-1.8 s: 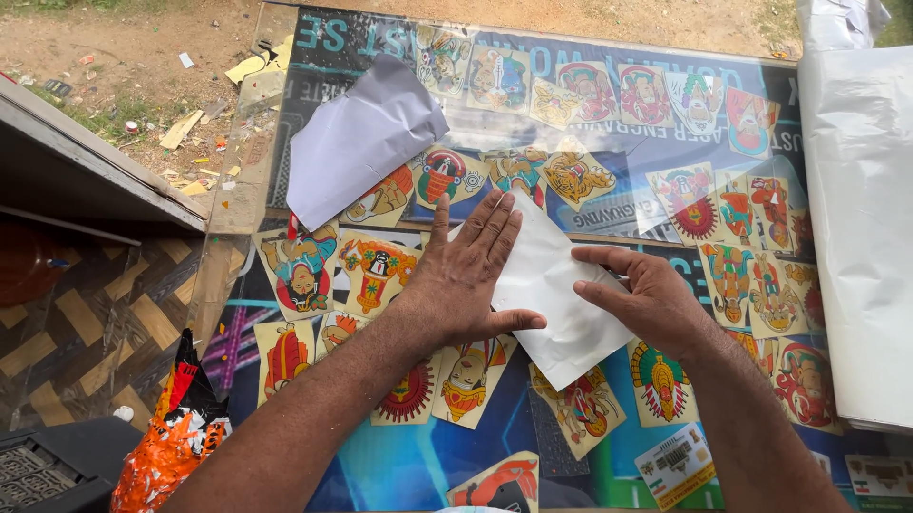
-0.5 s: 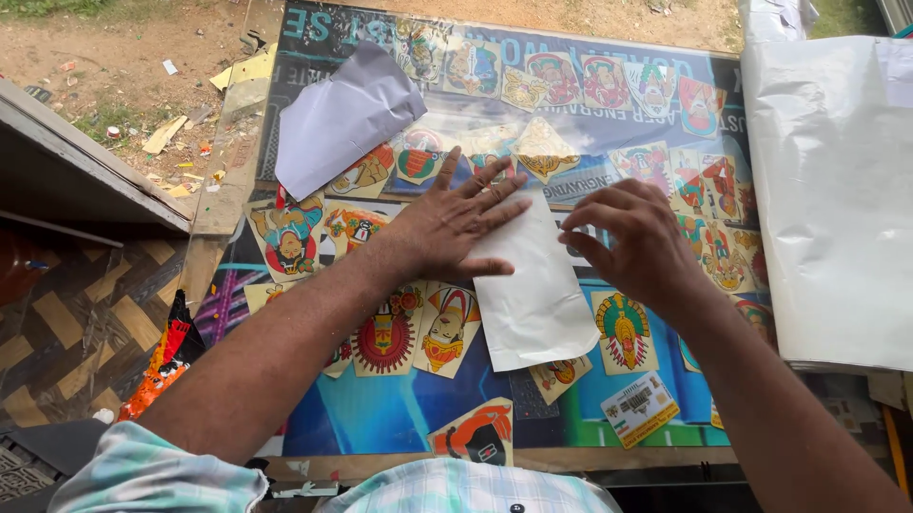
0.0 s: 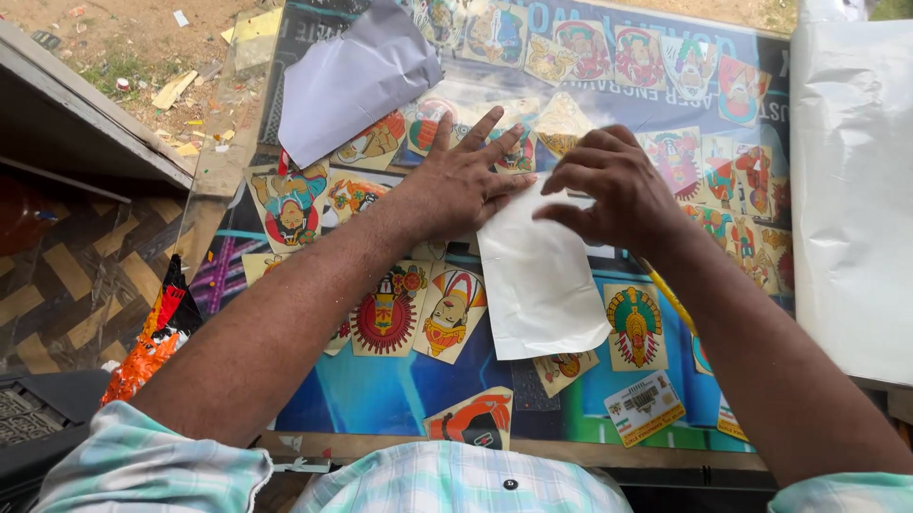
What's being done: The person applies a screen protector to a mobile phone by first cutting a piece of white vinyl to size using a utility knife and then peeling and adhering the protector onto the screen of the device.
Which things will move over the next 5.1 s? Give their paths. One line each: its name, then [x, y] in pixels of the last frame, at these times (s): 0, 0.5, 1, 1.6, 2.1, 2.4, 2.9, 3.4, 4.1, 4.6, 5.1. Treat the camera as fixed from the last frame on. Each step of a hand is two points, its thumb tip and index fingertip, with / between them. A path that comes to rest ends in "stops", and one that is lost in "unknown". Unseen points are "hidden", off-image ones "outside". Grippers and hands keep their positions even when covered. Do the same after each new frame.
white vinyl sheet: [539, 268] [541, 253] [538, 255] [537, 258] [539, 269] [542, 259] [527, 253] [529, 252] [530, 239] [532, 238] [547, 238]
left hand: [514, 200]/[530, 181] [524, 220]/[541, 182] [523, 228]/[542, 185] [524, 222]/[543, 186] [514, 206]/[531, 196] [526, 197]/[550, 184] [520, 370]/[515, 328] [519, 340]/[515, 329] [537, 291]/[521, 283] [536, 282]/[520, 276] [540, 363]/[544, 317]
right hand: [539, 230]/[554, 198] [570, 336]/[564, 324] [563, 342]/[567, 324] [535, 331]/[553, 306] [512, 224]/[535, 211] [537, 377]/[546, 333] [586, 338]/[585, 322] [579, 315]/[587, 307] [585, 288]/[597, 282] [510, 431]/[534, 336] [511, 407]/[539, 337]

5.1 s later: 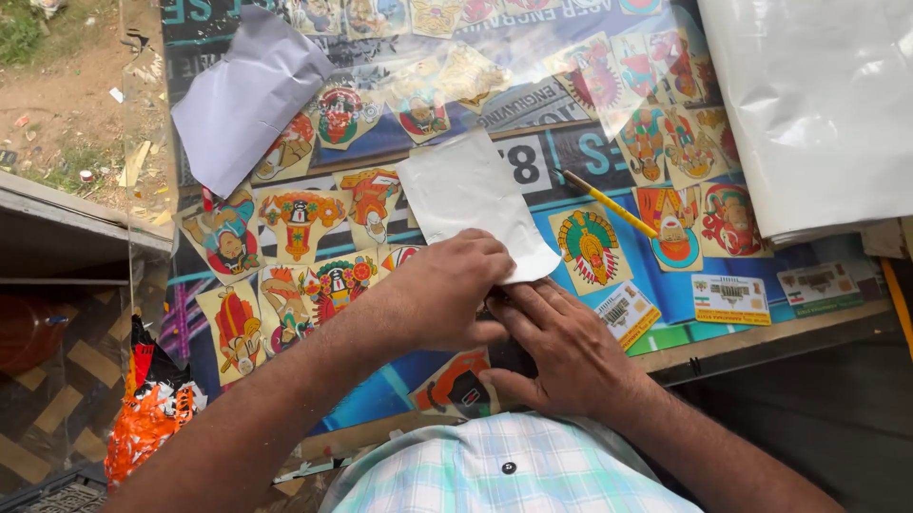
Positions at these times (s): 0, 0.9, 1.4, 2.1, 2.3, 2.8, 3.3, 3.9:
white vinyl sheet: [474, 207] [465, 188] [477, 194] [487, 194] [492, 191] [466, 138] [463, 132] [450, 108]
worn brown phone-shaped plate: [493, 283] [499, 272] [495, 265] [493, 251] [495, 248] [492, 230] [489, 229] [481, 220]
left hand: [500, 329]/[495, 283] [493, 241]/[487, 243] [483, 208]/[469, 216] [494, 183]/[478, 191] [486, 171]/[474, 178] [461, 79]/[452, 88] [460, 62]/[453, 76] [436, 20]/[431, 39]
right hand: [483, 379]/[496, 304] [479, 376]/[486, 300] [476, 371]/[490, 299] [449, 371]/[461, 277] stops

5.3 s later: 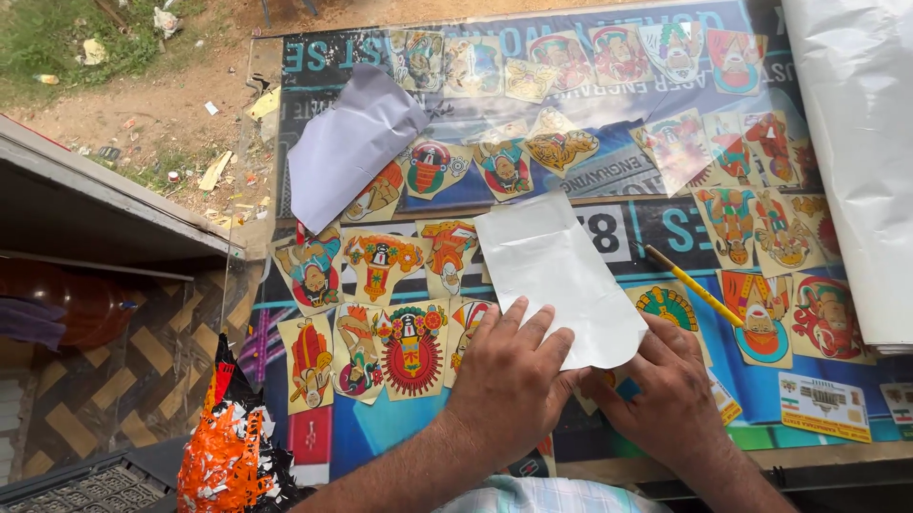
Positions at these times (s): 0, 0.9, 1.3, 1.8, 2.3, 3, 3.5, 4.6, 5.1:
white vinyl sheet: [556, 279] [563, 281] [562, 273] [505, 248] [503, 250] [506, 267] [525, 398] [517, 421] [518, 427]
left hand: [581, 374]/[563, 336] [585, 375]/[568, 327] [589, 359]/[570, 320] [516, 330]/[510, 292] [521, 337]/[507, 297] [527, 347]/[519, 326] [525, 505]/[524, 478] outside outside
right hand: [589, 381]/[598, 342] [643, 366]/[666, 338] [621, 355]/[652, 319] [584, 346]/[623, 345] [677, 312]/[665, 299] [503, 212]/[509, 208] [526, 388]/[532, 318] [516, 425]/[539, 334] [498, 340]/[539, 336]

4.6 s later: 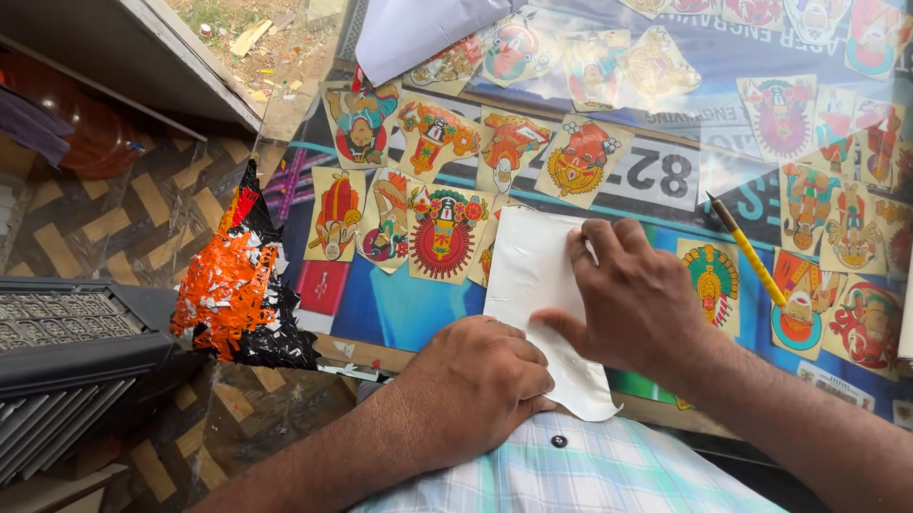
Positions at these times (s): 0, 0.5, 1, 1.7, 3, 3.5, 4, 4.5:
white vinyl sheet: [545, 306] [544, 312] [540, 306] [541, 308] [540, 297] [537, 298] [538, 295] [547, 255]
left hand: [544, 410]/[526, 402] [547, 419]/[523, 408] [544, 417]/[521, 408] [543, 415]/[519, 406] [520, 396]/[507, 393] [524, 398]/[504, 391] [520, 388]/[499, 387] [519, 345]/[517, 340]
right hand: [537, 315]/[586, 237] [542, 233]/[584, 240] [515, 317]/[585, 250] [518, 244]/[581, 243] [516, 202]/[573, 212] [511, 262]/[553, 242] [502, 254]/[546, 217] [510, 251]/[562, 191]

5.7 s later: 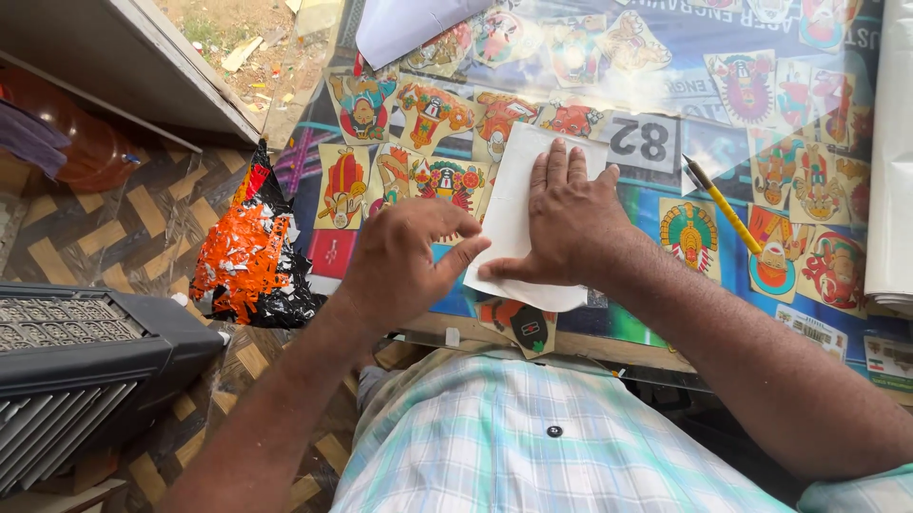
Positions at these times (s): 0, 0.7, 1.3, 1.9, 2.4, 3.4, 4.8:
white vinyl sheet: [536, 217] [549, 174] [549, 179] [552, 175] [555, 176] [549, 164] [554, 178]
left hand: [487, 249]/[476, 239] [537, 146]/[552, 112] [534, 153]/[543, 128] [539, 186]/[545, 114] [537, 222]/[543, 111] [517, 245]/[552, 109] [528, 249]/[554, 115]
right hand: [487, 278]/[551, 156] [545, 151]/[567, 141] [536, 179]/[563, 178] [571, 146]/[583, 142] [581, 204]/[591, 202] [550, 260]/[570, 252] [583, 104]/[607, 110]

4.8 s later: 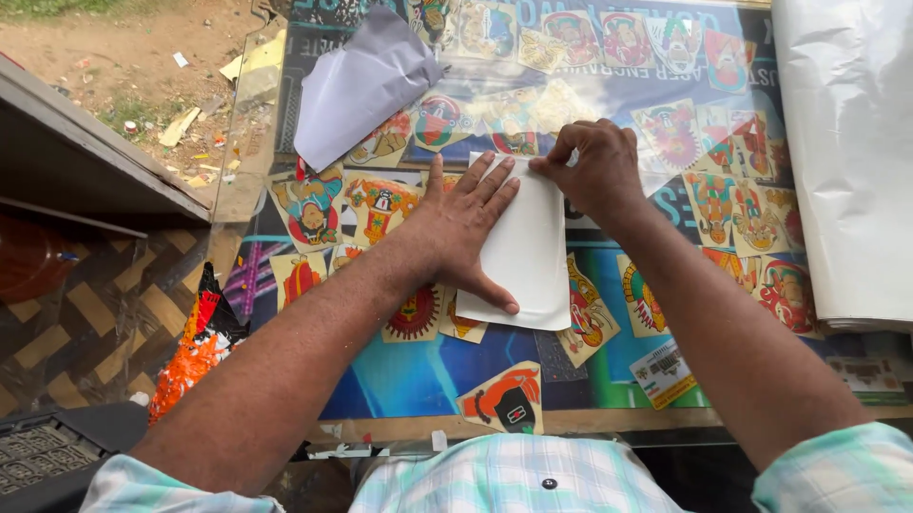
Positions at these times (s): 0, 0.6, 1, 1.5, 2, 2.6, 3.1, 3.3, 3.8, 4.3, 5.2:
white vinyl sheet: [518, 242] [512, 245] [515, 242] [517, 245] [527, 266] [509, 259] [502, 261] [507, 266] [513, 262] [523, 268] [644, 256]
left hand: [505, 319]/[509, 183] [501, 322]/[508, 184] [505, 325]/[510, 186] [505, 325]/[510, 186] [525, 252]/[499, 207] [543, 411]/[503, 344] [452, 356]/[411, 328] [428, 325]/[432, 324] [447, 301]/[451, 323] [479, 301]/[475, 305] [549, 348]/[533, 339]
right hand: [535, 169]/[557, 172] [552, 237]/[555, 230] [570, 237]/[558, 207] [573, 197]/[554, 170] [569, 257]/[581, 234] [534, 247]/[518, 168] [561, 223]/[574, 165] [572, 212]/[586, 189] [564, 208]/[581, 207] [588, 215]/[586, 211] [698, 195]/[690, 197]

